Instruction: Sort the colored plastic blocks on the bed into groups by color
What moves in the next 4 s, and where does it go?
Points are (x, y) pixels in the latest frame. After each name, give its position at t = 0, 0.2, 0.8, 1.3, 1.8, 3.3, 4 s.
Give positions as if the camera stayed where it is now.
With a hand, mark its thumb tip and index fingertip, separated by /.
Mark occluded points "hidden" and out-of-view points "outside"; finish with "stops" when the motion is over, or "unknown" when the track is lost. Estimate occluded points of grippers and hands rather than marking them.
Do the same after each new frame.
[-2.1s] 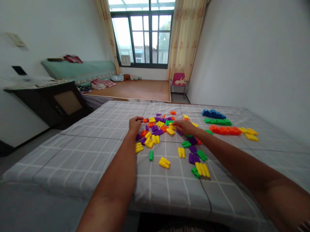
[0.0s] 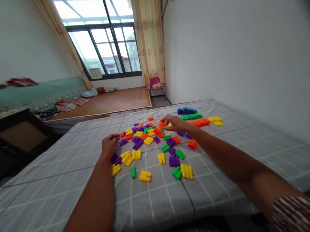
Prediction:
orange block: (192, 144) (192, 144) (192, 144) (192, 144) (187, 139) (194, 133) (194, 133)
orange block: (162, 124) (195, 125) (195, 124) (193, 132) hidden (192, 130) (192, 130)
right hand: (165, 129)/(162, 123) (191, 130)/(191, 128) (192, 129)/(189, 124) (193, 131)/(195, 130) (190, 142)/(187, 136) (155, 136)/(154, 134) (153, 139)/(150, 134)

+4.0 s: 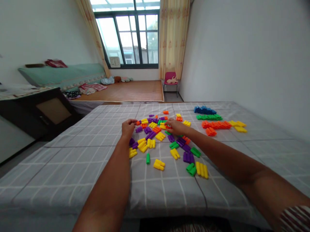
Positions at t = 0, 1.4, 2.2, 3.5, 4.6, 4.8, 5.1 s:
orange block: (168, 126) (218, 134) stops
yellow block: hidden (159, 136) (155, 139) (190, 134) (252, 119) (245, 117) (246, 121)
left hand: (134, 125)/(137, 122) (137, 124)/(139, 121) (134, 123)/(136, 120) (159, 131)/(162, 130) (145, 126)/(144, 126) stops
right hand: (167, 132)/(164, 126) (215, 131)/(218, 132) (152, 144)/(146, 140) (195, 139)/(188, 133) (250, 119)/(253, 120) (245, 117)/(247, 118) (245, 120)/(247, 121)

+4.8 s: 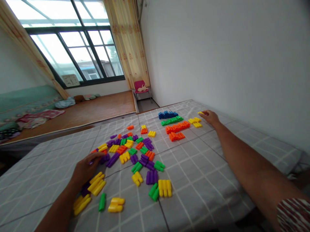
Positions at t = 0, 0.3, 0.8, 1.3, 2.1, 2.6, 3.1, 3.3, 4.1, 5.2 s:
yellow block: (201, 113) (202, 116) (202, 118) (201, 120) (201, 120) (201, 120) (201, 120) (201, 120) (201, 120) hidden
yellow block: hidden hidden hidden hidden (132, 146) (131, 146) (132, 145) (132, 146) (192, 109) (201, 119)
left hand: (101, 158)/(104, 156) (102, 158)/(105, 156) (96, 156)/(100, 153) (100, 158)/(106, 154) (101, 160)/(109, 156) (100, 160)/(107, 157) (108, 154)/(112, 150) (111, 152)/(116, 149) (121, 147)/(123, 143) (120, 148)/(124, 145)
right hand: (200, 114)/(202, 114) (201, 116)/(203, 116) (206, 116)/(206, 116) (155, 130)/(151, 127) (130, 143)/(128, 141) (135, 146)/(131, 143) (135, 147)/(131, 145) (136, 148)/(131, 145) (190, 111)/(191, 109) (189, 107)/(189, 105)

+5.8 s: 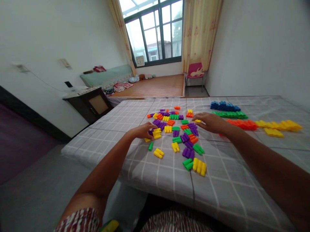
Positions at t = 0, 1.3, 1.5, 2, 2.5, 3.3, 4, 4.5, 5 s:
yellow block: (156, 132) (188, 117) (196, 110) (277, 116) (275, 118) (273, 121) stops
yellow block: hidden hidden (166, 133) (166, 133) (166, 133) (166, 133) (169, 129) (185, 120) (188, 119)
left hand: (153, 139)/(158, 128) (189, 119)/(187, 119) (188, 114)/(186, 115) (174, 113)/(173, 112) (168, 113)/(168, 112) (183, 120)/(182, 124) (168, 135)/(173, 130) (185, 121)/(185, 117) (188, 122)/(184, 120)
right hand: (196, 123)/(192, 122) (189, 123)/(185, 115) (200, 116)/(196, 106) (280, 121)/(275, 114) unknown

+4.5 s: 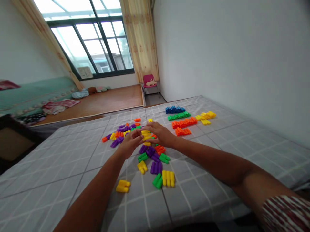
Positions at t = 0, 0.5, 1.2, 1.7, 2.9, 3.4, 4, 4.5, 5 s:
wide yellow four-tube block: (169, 179) (169, 179) (169, 179) (169, 179) (222, 121) (218, 125) stops
yellow H-shaped block: (123, 186) (123, 186) (123, 186) (123, 186) (123, 186) (123, 186) (123, 186) (116, 150) hidden
yellow block: (146, 135) (149, 133) (214, 121) hidden (213, 123) stops
green block: (158, 181) (158, 181) (158, 181) (158, 181) (158, 181) (156, 184) (165, 151) hidden hidden
left hand: (145, 137)/(145, 132) (149, 138)/(145, 135) (140, 135)/(140, 132) (139, 141)/(140, 139) (140, 139)/(143, 138) (162, 192)/(169, 181) (127, 181)/(135, 173) (119, 153)/(123, 149) (119, 157)/(123, 149)
right hand: (147, 142)/(141, 131) (151, 137)/(146, 131) (209, 118)/(207, 116) (190, 126)/(189, 126) (223, 119)/(225, 122) (214, 114)/(213, 113) (160, 154)/(156, 144) (155, 124)/(153, 122) (143, 134)/(140, 132)

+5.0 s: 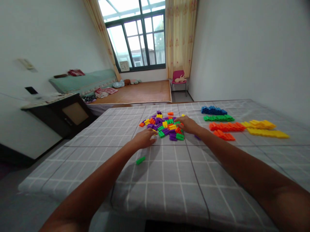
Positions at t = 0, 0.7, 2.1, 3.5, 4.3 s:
yellow block: (159, 116) (158, 117) (282, 124) (269, 125) (269, 125)
left hand: (156, 141)/(159, 135) (162, 138)/(166, 132) (161, 136)/(165, 130) (162, 136)/(166, 132) (167, 135)/(170, 133)
right hand: (177, 126)/(174, 124) (166, 120)/(164, 119) (270, 126)/(270, 121) (214, 123)/(209, 120) (160, 119)/(155, 118)

